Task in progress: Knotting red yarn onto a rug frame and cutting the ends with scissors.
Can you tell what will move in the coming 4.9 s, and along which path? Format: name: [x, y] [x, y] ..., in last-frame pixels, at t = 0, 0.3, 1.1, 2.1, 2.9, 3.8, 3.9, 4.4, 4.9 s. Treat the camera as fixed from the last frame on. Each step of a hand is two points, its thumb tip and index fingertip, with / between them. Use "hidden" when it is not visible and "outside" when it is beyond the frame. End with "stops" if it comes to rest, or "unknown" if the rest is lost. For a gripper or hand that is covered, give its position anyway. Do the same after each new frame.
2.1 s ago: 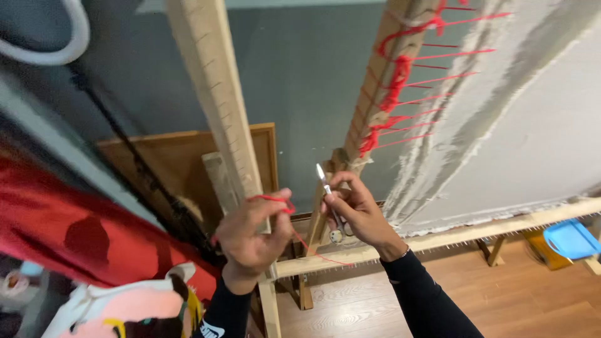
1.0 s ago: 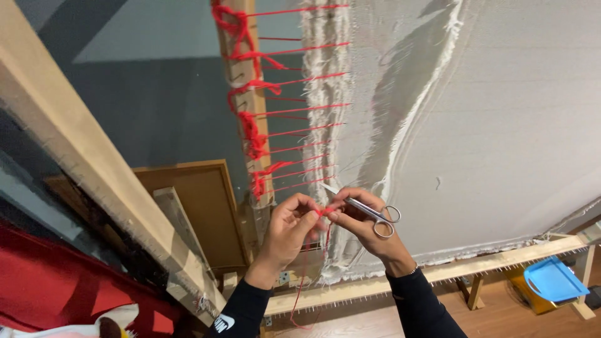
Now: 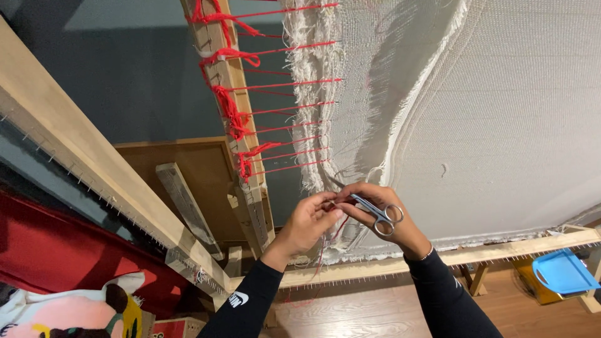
small metal scissors: [372, 209] [382, 211] [355, 199] [353, 204] [365, 193] [366, 205] [374, 210] [368, 201] [357, 200]
long red yarn strand: [332, 207] [329, 212] [291, 270] [296, 251] [298, 255] stops
left hand: [339, 212]/[343, 200] [316, 196]/[304, 210] [333, 171]/[335, 167] [335, 170]/[335, 168] [336, 172]/[339, 167] [342, 171]/[340, 165] [343, 172]/[341, 165] [342, 173]/[339, 174] [341, 176]/[342, 171]
right hand: [343, 208]/[341, 199] [359, 199]/[354, 184] [339, 185]/[338, 171] [348, 193]/[342, 179] [349, 181]/[350, 171] [354, 199]/[355, 187] [360, 199]/[362, 190] [355, 193]/[354, 181] [349, 189]/[345, 172]

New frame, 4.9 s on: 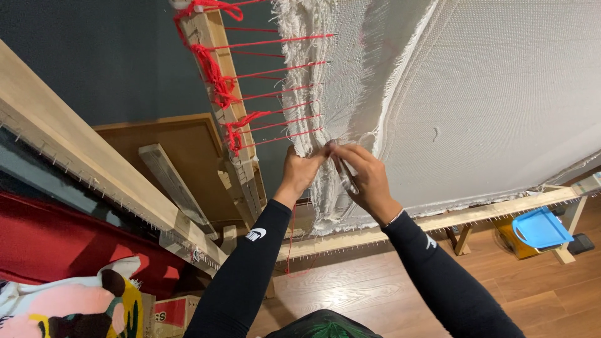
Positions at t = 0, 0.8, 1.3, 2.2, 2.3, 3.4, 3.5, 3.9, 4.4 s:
small metal scissors: [347, 173] [393, 186] [363, 187] [380, 161] [376, 160] [367, 158] [367, 158] [359, 153] [345, 170]
long red yarn strand: [291, 235] [300, 201] [330, 184] [340, 179] [333, 177] [335, 206] [335, 206] [332, 204] [329, 204]
left hand: [329, 151]/[330, 146] [313, 195]/[303, 188] [316, 186]/[324, 197] [324, 200]/[327, 212] [325, 197]/[323, 198] [339, 151]/[338, 145] [339, 151]/[339, 146] [335, 151]/[341, 148] [325, 146]/[331, 144]
right hand: [338, 162]/[333, 144] [378, 174]/[365, 178] [344, 174]/[338, 183] [351, 152]/[347, 144] [345, 151]/[341, 149] [344, 150]/[347, 151] [345, 150]/[347, 150] [343, 144]/[349, 141] [341, 158]/[342, 143]

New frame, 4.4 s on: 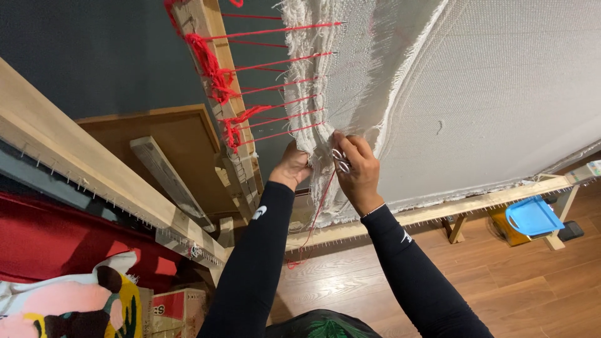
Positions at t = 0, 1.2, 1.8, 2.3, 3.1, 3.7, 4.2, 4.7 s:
small metal scissors: [340, 161] [321, 179] [313, 142] [314, 140] [282, 195] [253, 170] [253, 167] [279, 189]
long red yarn strand: [324, 195] [287, 184] [299, 192] [302, 196] [296, 168] [274, 148] [274, 149] [266, 158]
left hand: [319, 136]/[326, 134] [265, 203]/[274, 202] [245, 111]/[255, 112] [275, 136]/[279, 129] [247, 135]/[247, 134] [267, 141]/[265, 144] [274, 147]/[268, 149] [274, 137]/[273, 144]
right hand: [336, 148]/[337, 133] [302, 169]/[292, 171] [300, 131]/[289, 129] [301, 129]/[295, 135] [278, 182]/[267, 176] [244, 154]/[234, 161] [235, 157]/[228, 159] [275, 191]/[273, 184]

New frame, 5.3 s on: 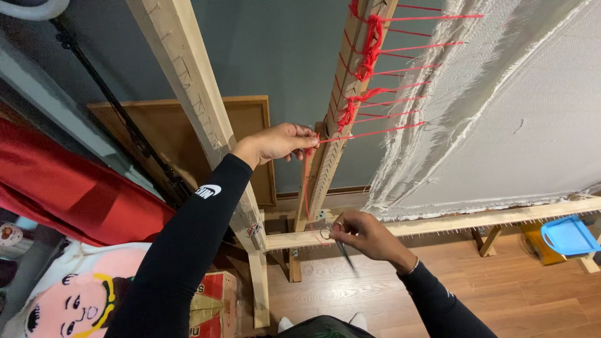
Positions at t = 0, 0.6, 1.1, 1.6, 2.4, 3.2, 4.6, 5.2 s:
small metal scissors: [339, 246] [326, 231] [345, 218] [338, 194] [338, 183] [333, 180] [340, 197] [285, 183]
long red yarn strand: [308, 164] [309, 166] [304, 167] [302, 167] [302, 168] [304, 169] [300, 192] [280, 221]
left hand: [317, 141]/[317, 150] [314, 136]/[319, 142] [315, 140]/[317, 145] [314, 140]/[316, 144] [317, 140]/[317, 140] [318, 142]/[319, 143] [311, 150]/[310, 162] [279, 197]/[281, 199]
right hand: [334, 235]/[338, 235] [349, 239]/[348, 233] [355, 239]/[346, 236] [348, 216]/[344, 220] [346, 202]/[350, 212] [342, 199]/[345, 208] [355, 220]/[344, 221] [301, 196]/[297, 196]

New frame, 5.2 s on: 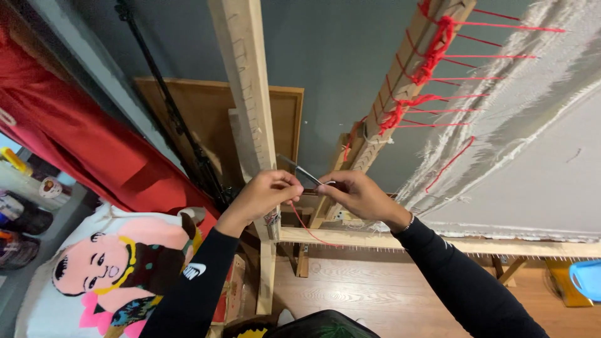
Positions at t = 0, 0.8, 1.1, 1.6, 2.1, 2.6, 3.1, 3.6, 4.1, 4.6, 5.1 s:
small metal scissors: [308, 175] [274, 155] [273, 159] stops
long red yarn strand: [297, 212] [280, 210] [282, 203] [289, 196] [278, 163] [281, 124] [288, 139] [286, 135] [289, 142] [284, 151] [279, 163]
left hand: [299, 188]/[300, 190] [260, 172]/[266, 183] [250, 155]/[259, 174] [249, 137]/[261, 161] [256, 164]/[249, 150] [196, 142]/[193, 145] [251, 205]/[247, 204] [257, 176]/[255, 175] [269, 148]/[265, 142] [265, 175]/[261, 175] [272, 184]/[267, 184]
right hand: [322, 190]/[317, 190] [274, 157]/[275, 153] [274, 160]/[278, 159] [284, 170]/[289, 166] [293, 167]/[291, 172] [301, 125]/[301, 129] [296, 150]/[293, 148] [296, 143]/[294, 138] [306, 139]/[299, 135] [294, 135]/[287, 132] [289, 153]/[282, 149]

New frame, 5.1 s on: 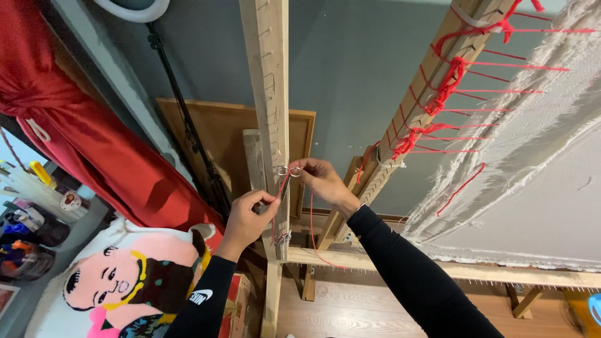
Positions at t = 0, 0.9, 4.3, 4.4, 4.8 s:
long red yarn strand: [285, 182] [286, 199] stops
short red yarn piece: [460, 189] [460, 189] [460, 189] [460, 189] [512, 184]
left hand: [279, 202]/[273, 202] [300, 203]/[290, 208] unknown
right hand: [295, 171]/[289, 168] [312, 200]/[304, 190] unknown

